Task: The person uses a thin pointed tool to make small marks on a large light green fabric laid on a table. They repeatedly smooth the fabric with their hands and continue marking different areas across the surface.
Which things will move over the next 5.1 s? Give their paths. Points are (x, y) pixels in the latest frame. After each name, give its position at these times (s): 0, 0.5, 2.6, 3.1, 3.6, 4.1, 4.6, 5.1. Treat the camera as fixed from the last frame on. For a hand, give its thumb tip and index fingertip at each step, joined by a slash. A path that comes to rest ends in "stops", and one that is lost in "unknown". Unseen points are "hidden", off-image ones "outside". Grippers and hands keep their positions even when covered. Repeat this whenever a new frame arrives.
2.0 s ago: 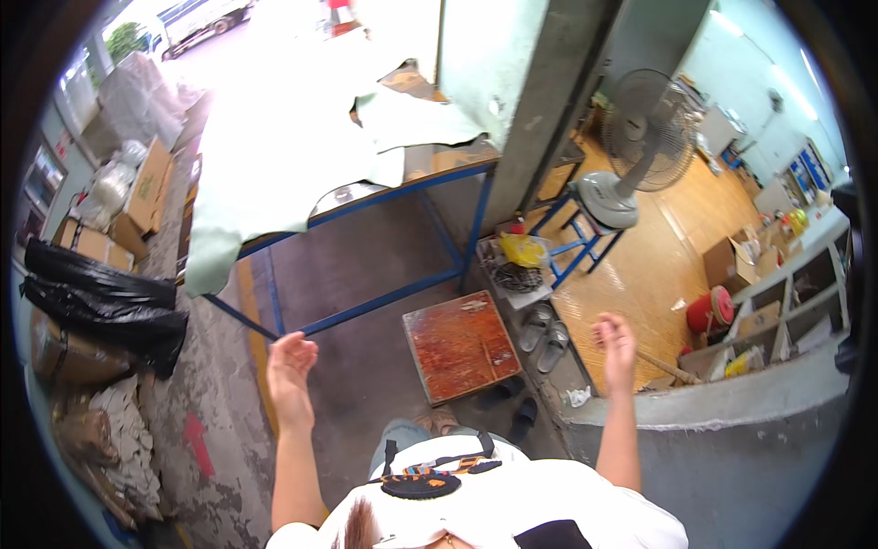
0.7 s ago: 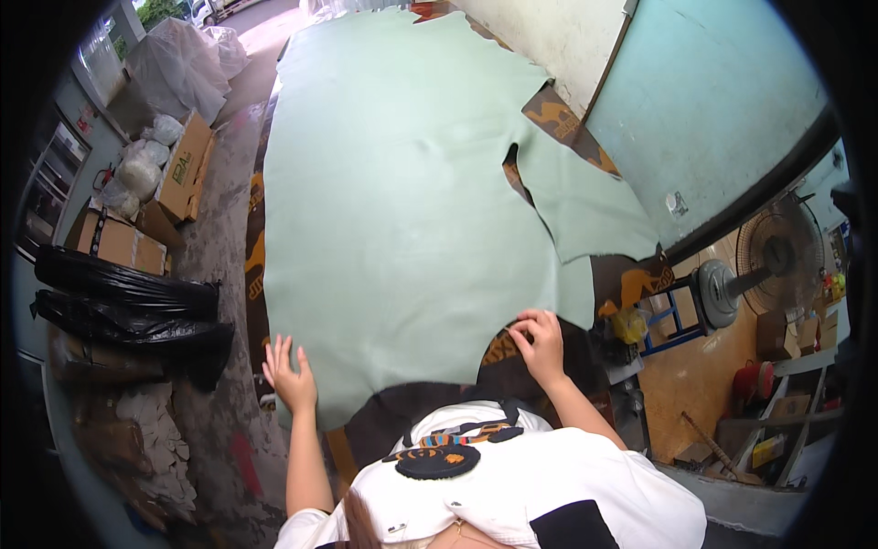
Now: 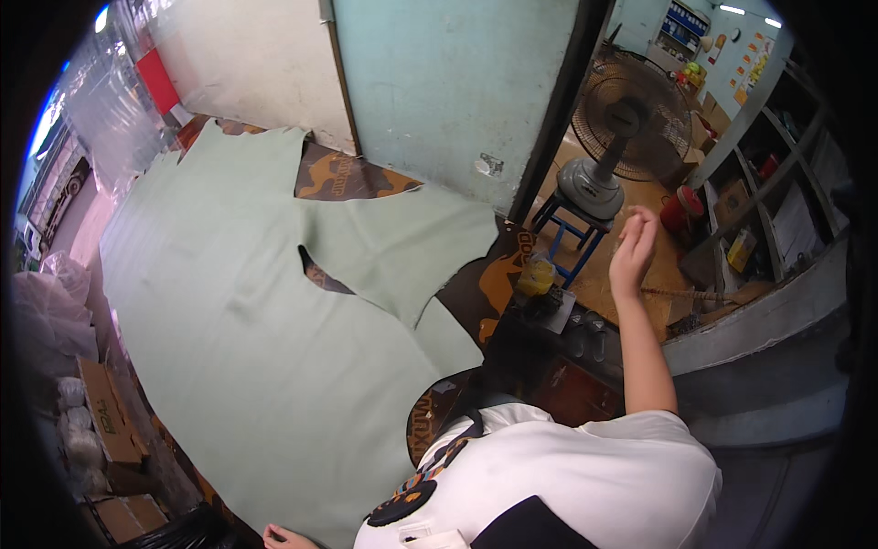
thin gold pointed marking tool: hidden hidden (418, 309) (337, 281) (332, 296) (317, 293) (328, 290) (332, 317)
gray electric fan: (624, 124) (621, 123) (617, 145) stops
left hand: (269, 524)/(269, 529) (308, 401)/(300, 403) (280, 518)/(277, 517) outside (252, 539)/(266, 548) outside stops
right hand: (634, 217)/(629, 209) (686, 80)/(683, 82) (425, 285)/(411, 300) (328, 270)/(327, 288) (319, 291)/(332, 307) (305, 289)/(317, 306) (316, 284)/(327, 305) (318, 312)/(331, 327)

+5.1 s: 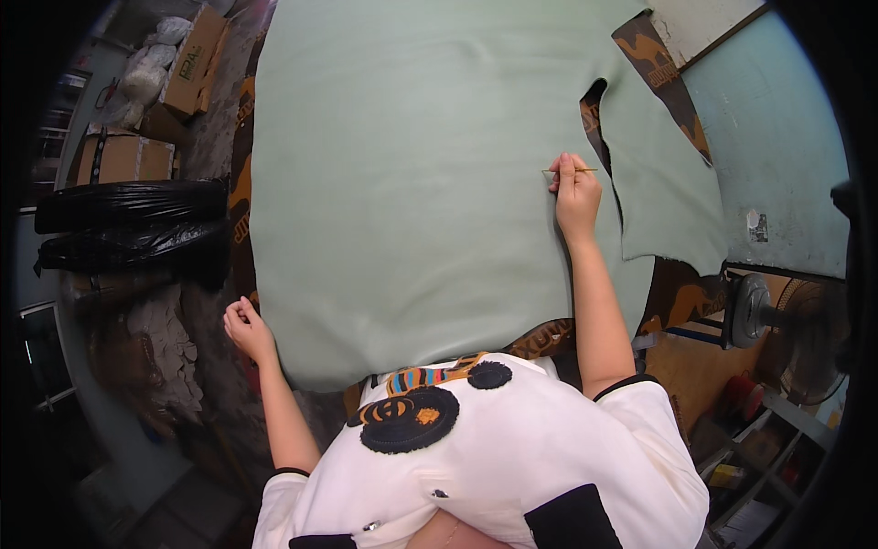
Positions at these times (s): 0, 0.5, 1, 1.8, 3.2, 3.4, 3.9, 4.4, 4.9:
large light green leather-like fabric: (446, 103) (446, 103) (446, 103) (446, 103) (419, 82) (418, 81) (414, 80) (410, 79) (404, 58)
thin gold pointed marking tool: (569, 170) (469, 200) (475, 257) (422, 211) (353, 99) (356, 104) (394, 80) (403, 81) (419, 72)
left hand: (244, 299)/(245, 308) (244, 277)/(244, 279) (247, 272)/(248, 276) (250, 216)/(280, 203) (232, 133)/(279, 113) unknown
right hand: (566, 152)/(554, 173) (458, 188)/(453, 200) (468, 248)/(465, 257) (421, 205)/(413, 204) (346, 94)/(347, 107) (347, 102)/(350, 113) (382, 77)/(384, 89) (389, 77)/(392, 92) (413, 63)/(404, 74)

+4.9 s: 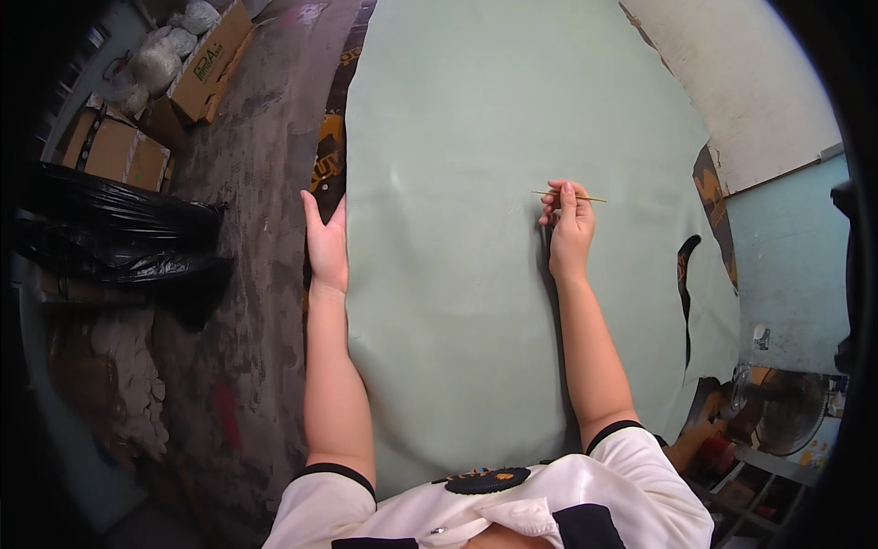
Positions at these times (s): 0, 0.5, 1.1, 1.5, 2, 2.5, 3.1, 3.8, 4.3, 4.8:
thin gold pointed marking tool: (569, 196) (512, 125) (524, 119) (535, 129) (532, 131) (529, 133) (548, 125) (484, 65) (484, 70) (428, 27)
right hand: (567, 184)/(548, 190) (501, 115)/(498, 132) (525, 109)/(506, 113) (530, 117)/(515, 126) (496, 136)/(490, 136) (525, 121)/(510, 141) (549, 114)/(528, 118) (480, 50)/(472, 74) (480, 60)/(467, 73) (423, 17)/(417, 30)

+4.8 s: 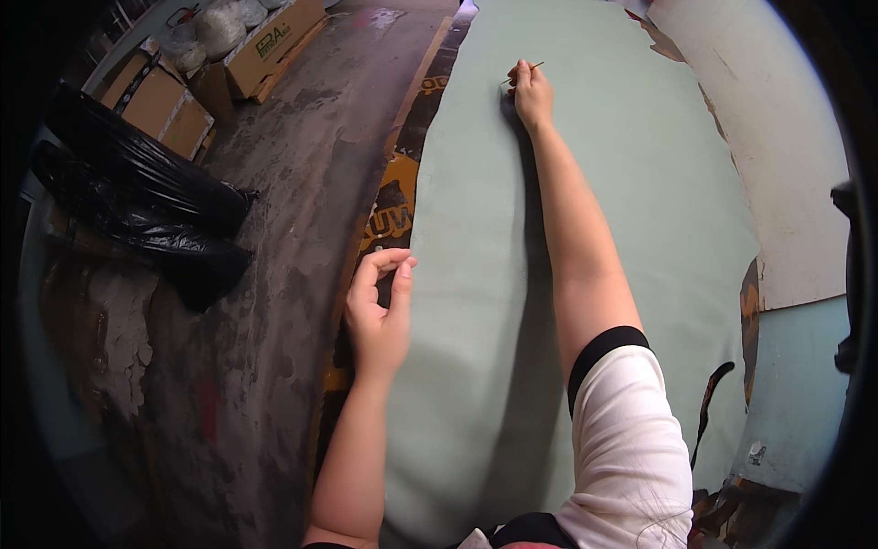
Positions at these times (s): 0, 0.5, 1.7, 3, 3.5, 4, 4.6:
large light green leather-like fabric: (569, 206) (569, 206) (569, 206) (569, 206) (569, 206) (574, 221) (591, 236)
thin gold pointed marking tool: (523, 73) (529, 86) (590, 92) (477, 176) hidden hidden hidden
right hand: (521, 61)/(510, 73) (524, 69)/(513, 89) (588, 82)/(574, 80) (471, 203)/(467, 170) (740, 296)/(749, 292) (739, 339)/(746, 338) (622, 149)/(631, 139)

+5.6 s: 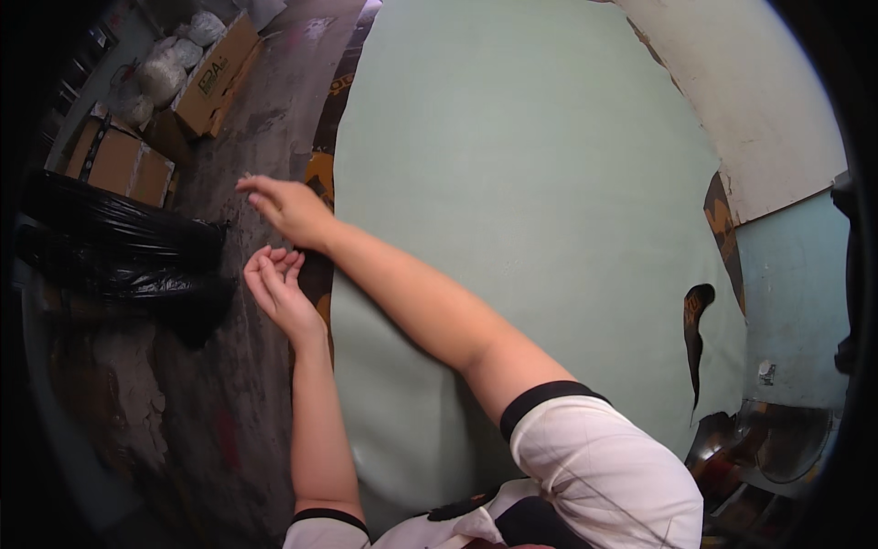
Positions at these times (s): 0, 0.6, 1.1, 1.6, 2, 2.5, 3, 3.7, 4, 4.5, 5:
thin gold pointed marking tool: hidden (498, 84) (501, 79) (448, 259) (485, 374) hidden hidden (360, 471) (360, 479) (391, 424) (370, 419)
left hand: (263, 257)/(270, 245) (296, 244)/(299, 234) (295, 243)/(300, 234) (296, 234)/(310, 222) (349, 239)/(350, 216) (381, 323)/(381, 272) (362, 391)/(403, 360) (314, 298)/(333, 319) (320, 294)/(339, 316) (320, 300)/(340, 321) (321, 303)/(340, 324)
right hand: (255, 204)/(245, 189) (495, 71)/(477, 78) (495, 72)/(481, 76) (432, 271)/(435, 238) (470, 375)/(479, 353) (572, 440)/(595, 428) (532, 465)/(542, 447) (362, 459)/(365, 464) (367, 470)/(369, 474) (395, 414)/(398, 419) (375, 409)/(378, 412)

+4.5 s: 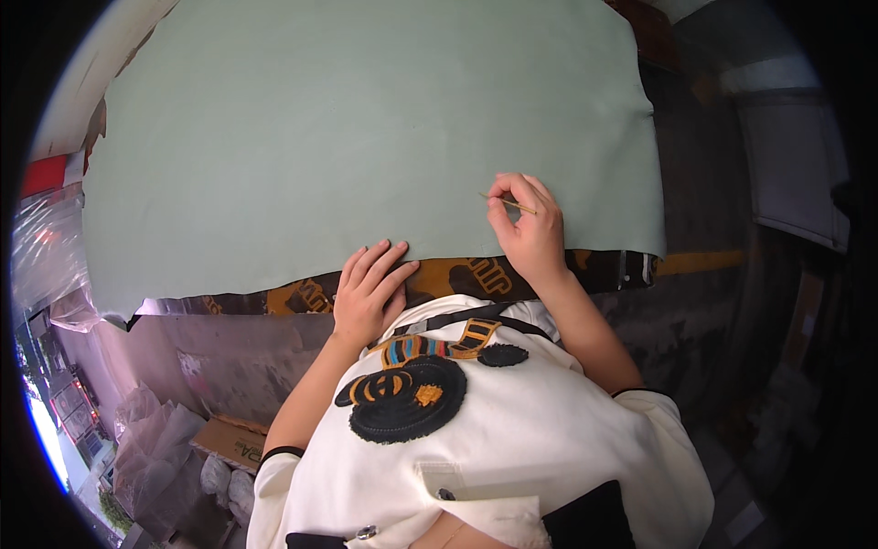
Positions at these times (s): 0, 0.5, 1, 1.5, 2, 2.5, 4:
large light green leather-like fabric: (370, 117) (370, 117) (370, 117) (249, 165) (212, 188) (195, 192) (199, 199)
thin gold pointed marking tool: (509, 203) (505, 225) (511, 181) (412, 200) (316, 222) (219, 239) (238, 249)
left hand: (398, 286)/(413, 264) (400, 285)/(415, 263) (330, 283)/(315, 266) (222, 295)/(224, 275) (177, 300)/(175, 285) (178, 297)/(168, 290) (180, 285)/(194, 258)
right hand: (498, 200)/(502, 197) (494, 220)/(497, 217) (493, 178)/(483, 174) (400, 199)/(402, 199) (306, 219)/(306, 219) (214, 241)/(217, 237) (232, 252)/(231, 255)

